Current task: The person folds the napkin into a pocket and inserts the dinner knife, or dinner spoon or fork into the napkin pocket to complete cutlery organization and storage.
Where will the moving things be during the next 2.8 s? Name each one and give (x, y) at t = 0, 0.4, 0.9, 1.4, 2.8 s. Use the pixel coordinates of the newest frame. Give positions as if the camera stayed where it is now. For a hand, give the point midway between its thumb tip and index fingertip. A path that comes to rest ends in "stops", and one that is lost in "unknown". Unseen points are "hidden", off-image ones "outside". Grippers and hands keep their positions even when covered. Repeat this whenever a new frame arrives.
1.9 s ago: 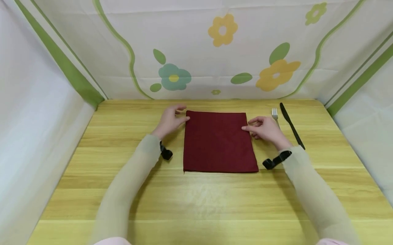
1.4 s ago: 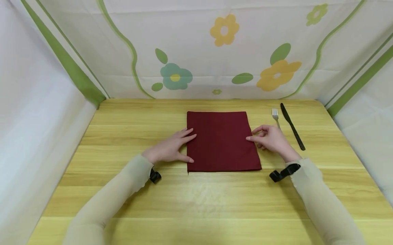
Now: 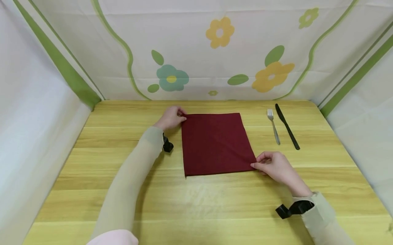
left hand: (186, 116) (184, 118) (180, 122) (172, 145) unknown
right hand: (255, 166) (257, 162) (259, 155) (256, 131) unknown

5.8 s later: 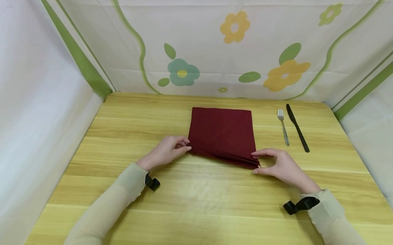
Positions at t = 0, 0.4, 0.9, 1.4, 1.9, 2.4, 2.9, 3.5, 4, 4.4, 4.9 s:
left hand: (190, 148) (190, 143) (190, 142) (189, 140) (189, 135) (189, 131) (191, 134) stops
right hand: (254, 164) (255, 158) (256, 151) (254, 158) (255, 143) (257, 137) (256, 137) (254, 138) stops

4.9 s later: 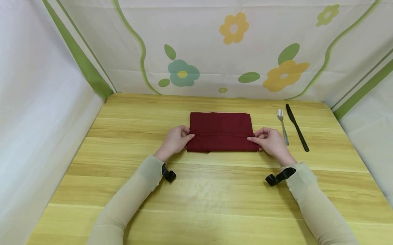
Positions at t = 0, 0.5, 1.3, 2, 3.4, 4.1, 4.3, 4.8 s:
left hand: (192, 135) (190, 135) (200, 155) (196, 144) (196, 115) (196, 117) (196, 117) (198, 112)
right hand: (253, 138) (259, 134) (248, 148) (249, 140) (247, 116) stops

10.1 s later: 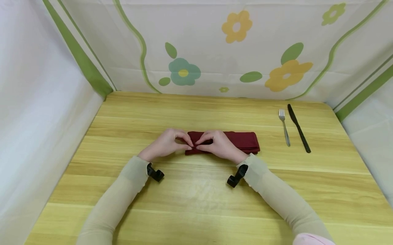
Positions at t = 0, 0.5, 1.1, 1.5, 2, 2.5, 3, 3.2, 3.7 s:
right hand: (195, 147) (195, 145) (194, 145) (193, 145) (204, 153) (200, 152) (214, 150) (236, 152) (251, 154)

